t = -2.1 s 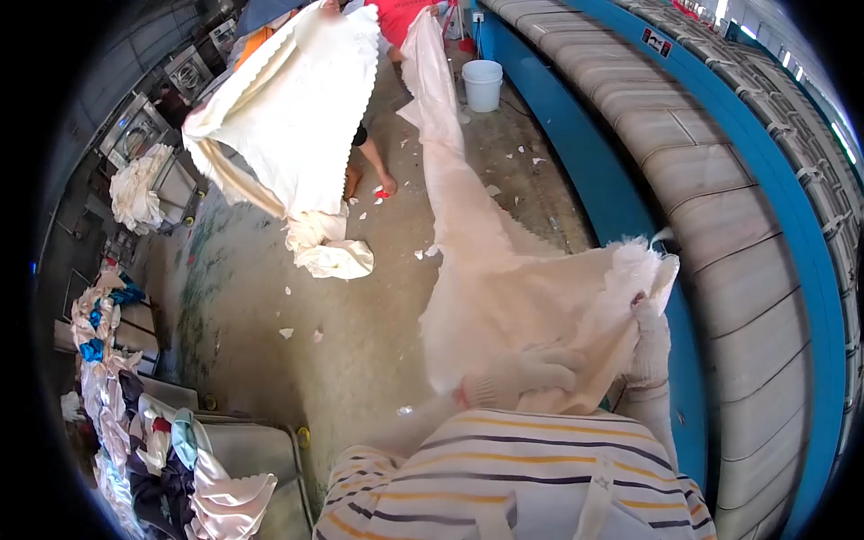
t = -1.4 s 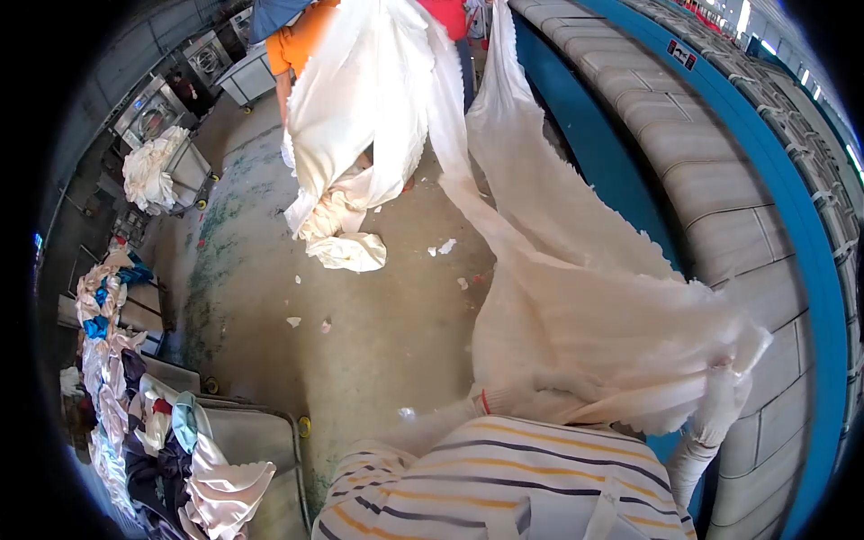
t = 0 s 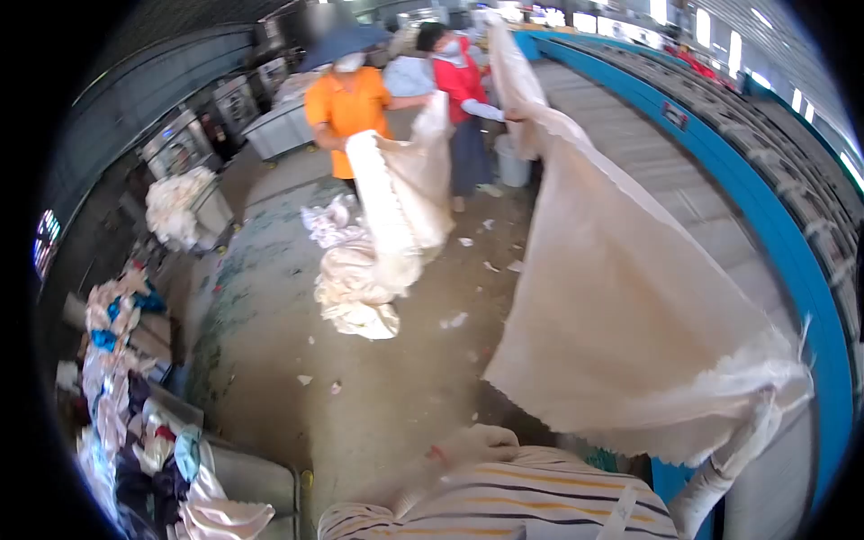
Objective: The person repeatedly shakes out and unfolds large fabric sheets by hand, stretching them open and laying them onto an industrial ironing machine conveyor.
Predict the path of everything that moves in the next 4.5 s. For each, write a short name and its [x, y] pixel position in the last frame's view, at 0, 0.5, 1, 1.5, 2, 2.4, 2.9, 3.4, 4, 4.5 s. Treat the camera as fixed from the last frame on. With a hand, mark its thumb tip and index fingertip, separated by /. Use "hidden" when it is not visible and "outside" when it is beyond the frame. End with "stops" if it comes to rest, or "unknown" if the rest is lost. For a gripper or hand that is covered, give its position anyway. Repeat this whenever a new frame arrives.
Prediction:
cream scalloped fabric sheet: [628, 297] [551, 228] [507, 271] [542, 319] [586, 307] [631, 284] [676, 256] [645, 215] [593, 185] [593, 185]
cream scalloped satin sheet: [402, 196] [402, 196] [402, 196] [402, 196] [402, 196] [402, 196] [402, 196] [402, 196] [435, 155] [489, 233]
left hand: [513, 453]/[514, 452] [462, 495]/[464, 483] [455, 508]/[453, 496] [444, 522]/[447, 515] [439, 512]/[443, 507] [446, 491]/[447, 485] [471, 431]/[463, 421] [396, 243]/[366, 240] [442, 175]/[449, 173] [465, 167]/[476, 168]
right hand: [762, 401]/[769, 385] [718, 340]/[719, 329] [700, 324]/[694, 316] [682, 363]/[681, 349] [729, 396]/[732, 379] [781, 357]/[778, 351] [761, 329]/[775, 322] [719, 286]/[734, 266] [503, 232]/[520, 203] [533, 312]/[529, 311]

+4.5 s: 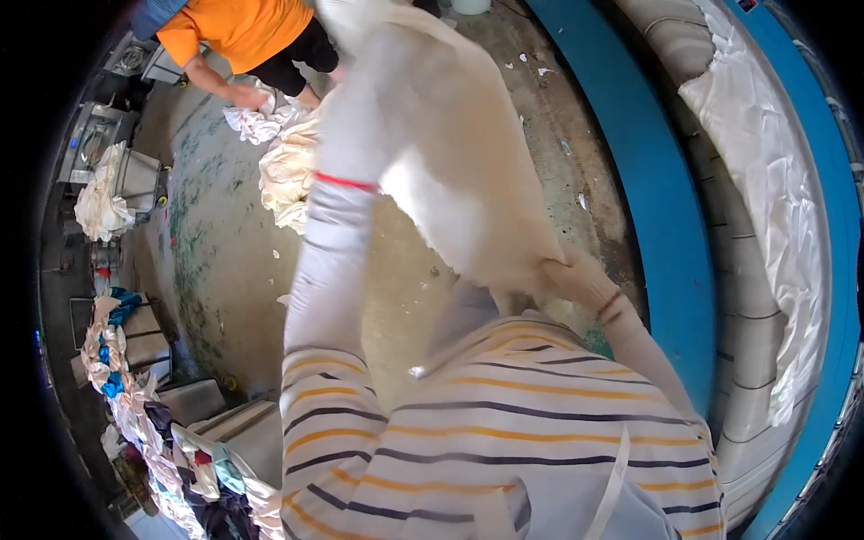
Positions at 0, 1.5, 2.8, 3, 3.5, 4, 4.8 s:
cream scalloped satin sheet: [459, 155] [371, 350] [475, 531] [477, 464] [646, 432] [707, 169] [673, 54]
left hand: [380, 48]/[411, 39] [441, 468]/[439, 452] [406, 505]/[402, 480] [554, 499]/[567, 496] [589, 473]/[593, 462] [530, 399]/[538, 395] [273, 212]/[230, 224]
right hand: [542, 264]/[534, 255] [448, 488]/[439, 476] [636, 522]/[649, 458] [590, 447]/[595, 416] [760, 416]/[767, 395] [807, 304]/[812, 295] [778, 206]/[786, 188]

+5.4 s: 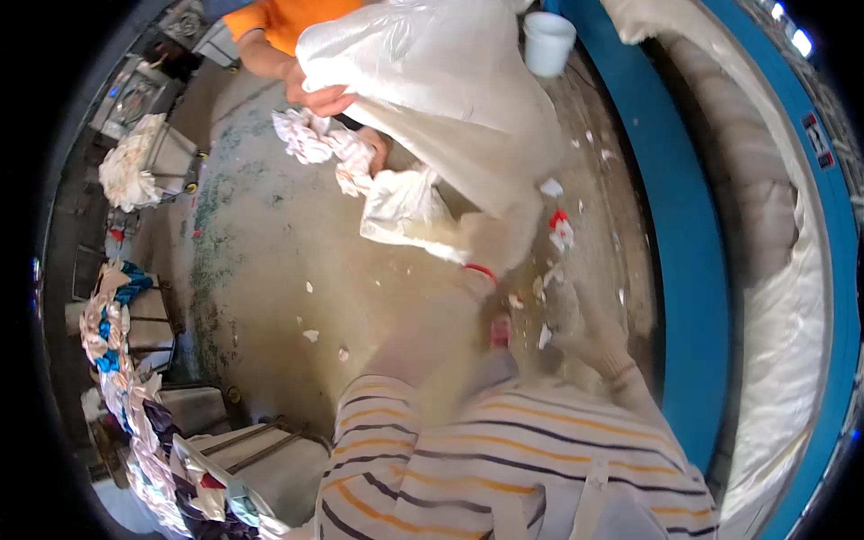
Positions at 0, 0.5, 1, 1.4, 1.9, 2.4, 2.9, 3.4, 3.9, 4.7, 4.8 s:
ivory satin fabric sheet: [439, 101] [607, 305] [698, 494] [656, 469] [582, 514] outside [618, 524] outside outside [609, 526] outside
left hand: [535, 246]/[540, 215] [534, 265]/[543, 254] [669, 436]/[675, 416] [634, 502]/[644, 492] [538, 514]/[546, 505] [472, 445]/[471, 435] [592, 520]/[584, 506] [541, 451]/[539, 442] [412, 418]/[415, 401] [483, 439]/[480, 429] [482, 485]/[479, 472]
right hand: [558, 335]/[576, 283] [625, 423]/[627, 408] [709, 461]/[680, 451] [688, 436]/[647, 454] [593, 495]/[587, 487] outside [623, 531]/[634, 509] [668, 536]/[680, 531] unknown

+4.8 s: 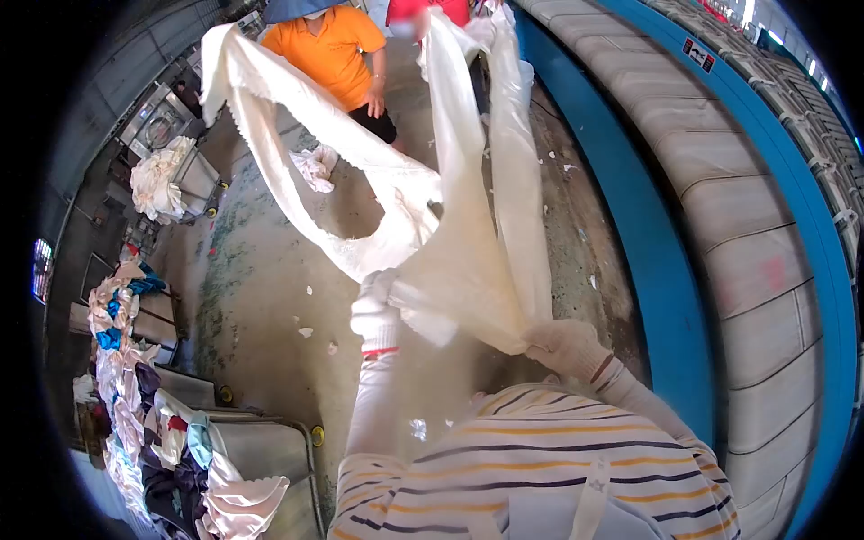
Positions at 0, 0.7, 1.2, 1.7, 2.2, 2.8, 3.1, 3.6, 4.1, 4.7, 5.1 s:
ivory satin fabric sheet: [479, 229] [514, 168] [601, 173] [646, 169] [659, 129] [674, 128] [674, 128] hidden hidden hidden hidden
pale pink satin sheet: [337, 148] [337, 148] [337, 148] [337, 148] [337, 148] [454, 61] [502, 124] [572, 175] [601, 141] [536, 177] [605, 172]
left hand: [396, 279]/[396, 274] [571, 343]/[581, 329] [656, 329]/[668, 311] [519, 310]/[518, 304] [341, 159]/[301, 164] [456, 94]/[467, 93] [507, 183]/[498, 164] [524, 249]/[516, 232] [463, 246]/[467, 240] [507, 274]/[502, 266] [395, 309]/[391, 310]
right hand: [528, 353]/[531, 341] [555, 358]/[559, 289] [668, 324]/[675, 288] [776, 255]/[776, 251] [739, 219]/[748, 204] [543, 140]/[534, 148] [557, 182]/[552, 181] [617, 208]/[603, 192] [727, 181]/[734, 153] [625, 234]/[621, 229] [777, 196]/[773, 180]

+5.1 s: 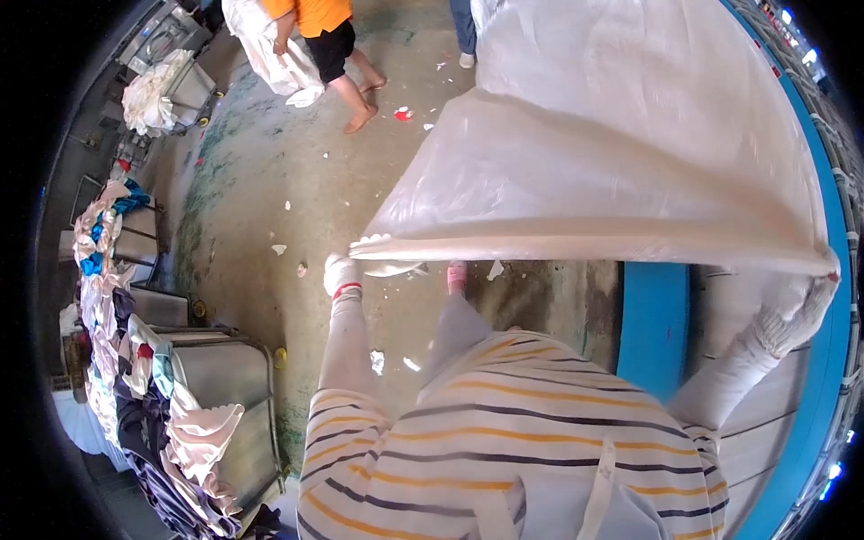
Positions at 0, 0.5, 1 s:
pale pink satin sheet: [621, 155] [514, 128] [536, 109]
left hand: [349, 251]/[347, 250] [488, 250]/[477, 162] [590, 358]/[604, 344]
right hand: [823, 282]/[822, 253] [672, 290]/[664, 247] [629, 266]/[629, 249]

